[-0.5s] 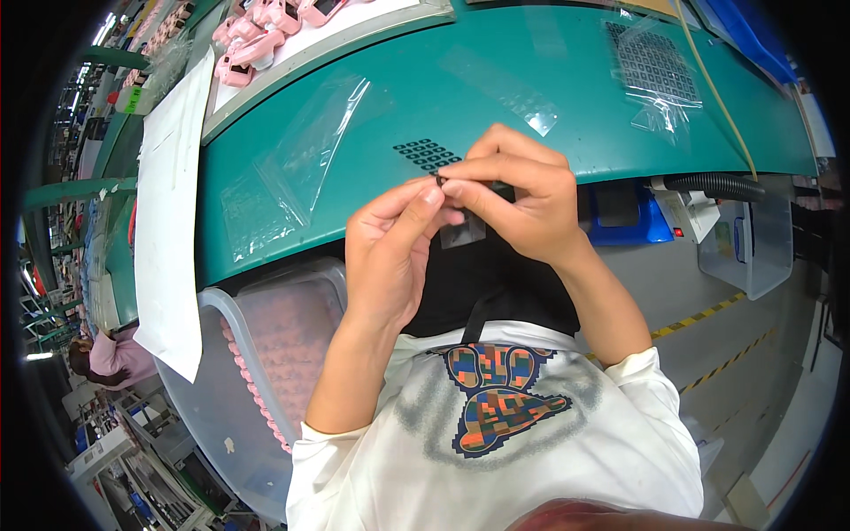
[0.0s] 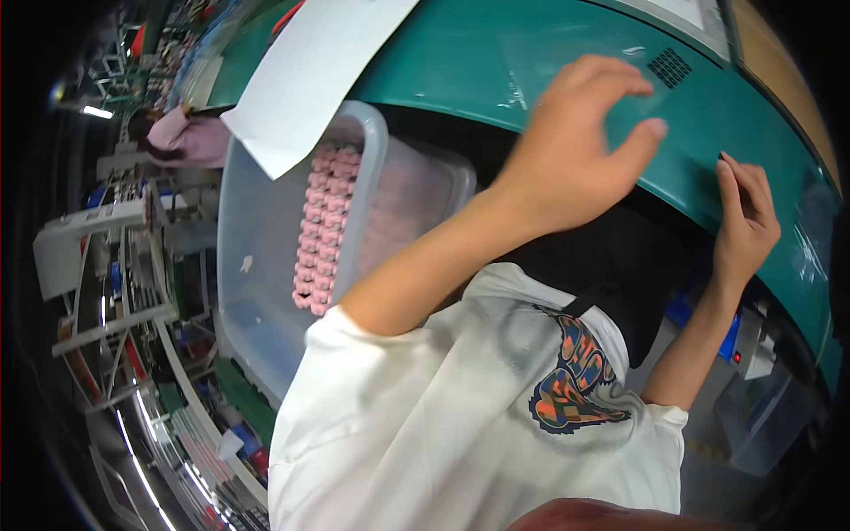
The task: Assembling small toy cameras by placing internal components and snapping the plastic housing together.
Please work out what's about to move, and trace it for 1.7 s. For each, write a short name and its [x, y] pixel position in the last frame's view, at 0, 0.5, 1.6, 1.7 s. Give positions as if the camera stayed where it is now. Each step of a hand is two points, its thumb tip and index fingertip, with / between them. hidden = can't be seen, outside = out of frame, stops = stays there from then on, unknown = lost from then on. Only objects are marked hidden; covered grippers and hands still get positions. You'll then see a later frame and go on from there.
small black adhesive pad: [721, 157] [732, 158] [746, 163] [744, 163]
left hand: [641, 120]/[640, 86] [374, 189]/[379, 189] [403, 215]/[406, 207] [401, 213]/[404, 205]
right hand: [725, 170]/[725, 159] [730, 170]/[729, 160] [745, 176]/[745, 167] [744, 176]/[744, 167]

